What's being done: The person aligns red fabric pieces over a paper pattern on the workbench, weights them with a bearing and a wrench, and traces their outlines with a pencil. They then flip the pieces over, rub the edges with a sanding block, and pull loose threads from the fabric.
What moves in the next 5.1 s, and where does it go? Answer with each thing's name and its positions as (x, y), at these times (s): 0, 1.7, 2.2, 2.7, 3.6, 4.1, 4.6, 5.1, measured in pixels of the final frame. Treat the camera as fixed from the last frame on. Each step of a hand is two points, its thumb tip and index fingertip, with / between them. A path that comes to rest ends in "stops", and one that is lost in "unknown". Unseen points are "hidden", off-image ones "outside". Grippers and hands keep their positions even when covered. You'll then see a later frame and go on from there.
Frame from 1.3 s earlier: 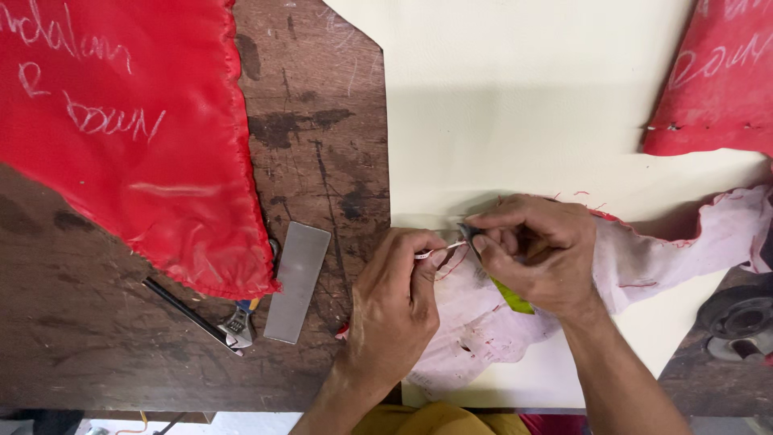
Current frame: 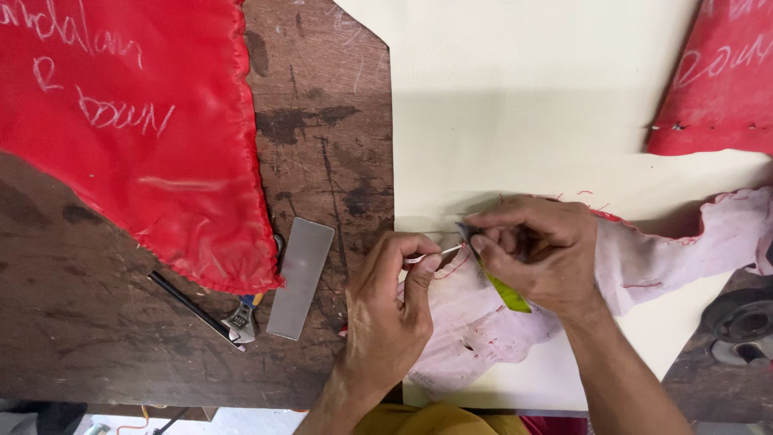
red fabric piece with pale pink backing: (574, 288) hidden (487, 253) (516, 266) (506, 294) (507, 316) (506, 313) (497, 293)
yellow-green utility knife: (498, 277) hidden (597, 338) outside outside outside outside outside

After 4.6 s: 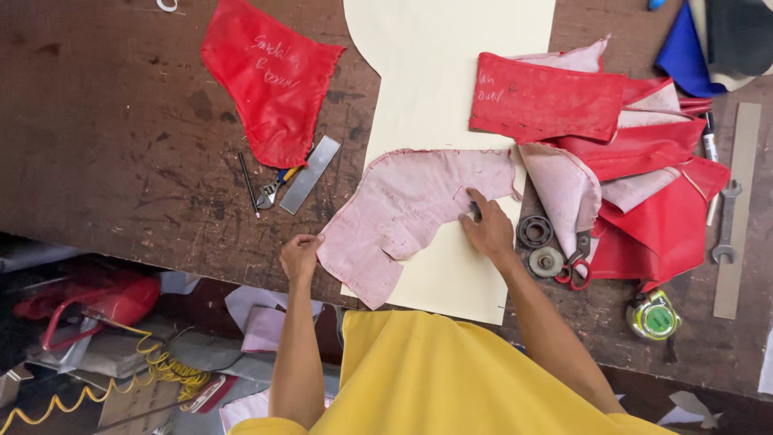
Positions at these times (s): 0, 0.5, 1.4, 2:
red fabric piece with pale pink backing: (405, 203) (404, 203) (433, 207) (457, 195)
yellow-green utility knife: (475, 211) (531, 279) (546, 304) hidden
left hand: (325, 232)/(316, 234) (315, 237)/(311, 231) (403, 261)/(408, 246) (479, 238)/(490, 220)
right hand: (461, 216)/(469, 187) (528, 295)/(529, 271) (433, 198)/(442, 189) (416, 207)/(410, 169)

